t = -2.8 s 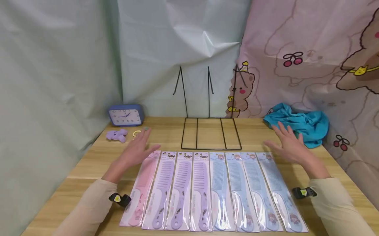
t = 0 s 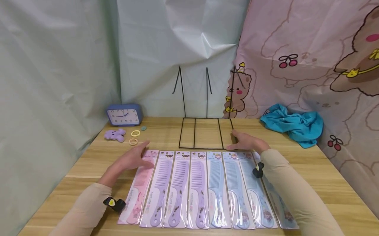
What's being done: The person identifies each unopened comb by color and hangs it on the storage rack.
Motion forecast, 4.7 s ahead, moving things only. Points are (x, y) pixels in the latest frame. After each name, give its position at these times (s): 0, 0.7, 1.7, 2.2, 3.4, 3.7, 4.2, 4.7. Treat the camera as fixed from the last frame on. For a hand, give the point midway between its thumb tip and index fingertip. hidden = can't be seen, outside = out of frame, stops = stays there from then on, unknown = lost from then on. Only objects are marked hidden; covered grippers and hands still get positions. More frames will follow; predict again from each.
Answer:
pink packaged comb: (139, 185) (139, 184) (137, 169) (148, 149) (172, 131) (173, 130) (175, 126) (180, 110)
left hand: (144, 153) (144, 157) (137, 141) (142, 124) (161, 105) (162, 105) (165, 102) (166, 90)

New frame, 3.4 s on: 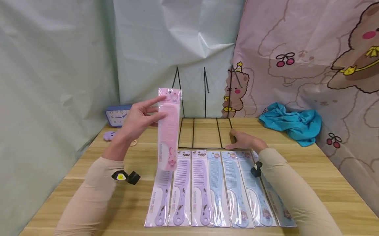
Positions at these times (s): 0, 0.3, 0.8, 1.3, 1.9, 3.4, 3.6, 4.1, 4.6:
pink packaged comb: (169, 131) (170, 130) (172, 126) (178, 110) (182, 99) (177, 97) stops
left hand: (159, 105) (159, 105) (162, 102) (164, 91) (164, 86) (155, 118) (155, 129) (158, 152) (160, 158)

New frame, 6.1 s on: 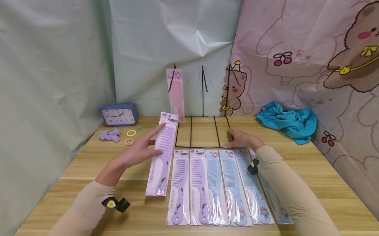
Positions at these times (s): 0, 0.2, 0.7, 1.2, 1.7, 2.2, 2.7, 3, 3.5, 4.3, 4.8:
purple packaged comb: (163, 153) (176, 143) (199, 132) (204, 128) (205, 113) (205, 101) (204, 96) stops
left hand: (157, 138) (167, 133) (187, 123) (191, 118) (189, 104) (189, 94) (191, 94) (191, 96) (191, 105) (181, 137) (176, 147)

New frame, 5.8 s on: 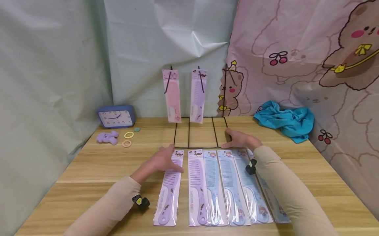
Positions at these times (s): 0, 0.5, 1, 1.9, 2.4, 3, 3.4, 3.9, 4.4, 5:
purple packaged comb: (170, 186) (165, 178) (175, 151) (201, 130) (201, 119) (201, 101) (204, 99) (202, 97) (204, 95) (201, 92)
left hand: (172, 158) (166, 155) (171, 129) (192, 112) (192, 101) (192, 89) (193, 87) (193, 87) (191, 88) (187, 99)

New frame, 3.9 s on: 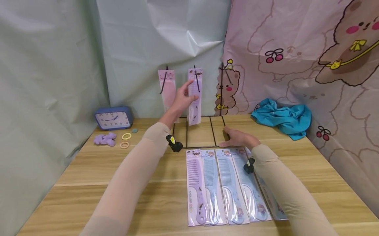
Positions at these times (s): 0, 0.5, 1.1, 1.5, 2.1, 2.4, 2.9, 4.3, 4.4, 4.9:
purple packaged comb: (196, 186) (196, 186) (196, 186) (196, 186) (196, 186) (188, 188) (179, 170) (196, 127) (195, 126) (192, 104)
left hand: (189, 87) (187, 88) (183, 99) (184, 127) (187, 151) (184, 156) (185, 149) (190, 111) (189, 110) (188, 98)

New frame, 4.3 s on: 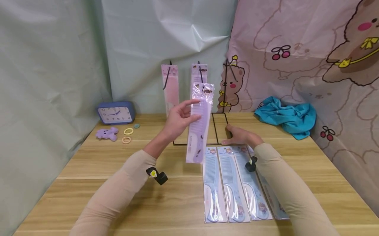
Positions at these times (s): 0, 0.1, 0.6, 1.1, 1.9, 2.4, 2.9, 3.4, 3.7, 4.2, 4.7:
purple packaged comb: (199, 124) (198, 123) (196, 101) (198, 96) (200, 94) (197, 92) stops
left hand: (193, 108) (193, 107) (191, 94) (193, 88) (191, 90) (186, 108) (176, 127) (175, 130) (176, 130) (181, 136) (181, 137)

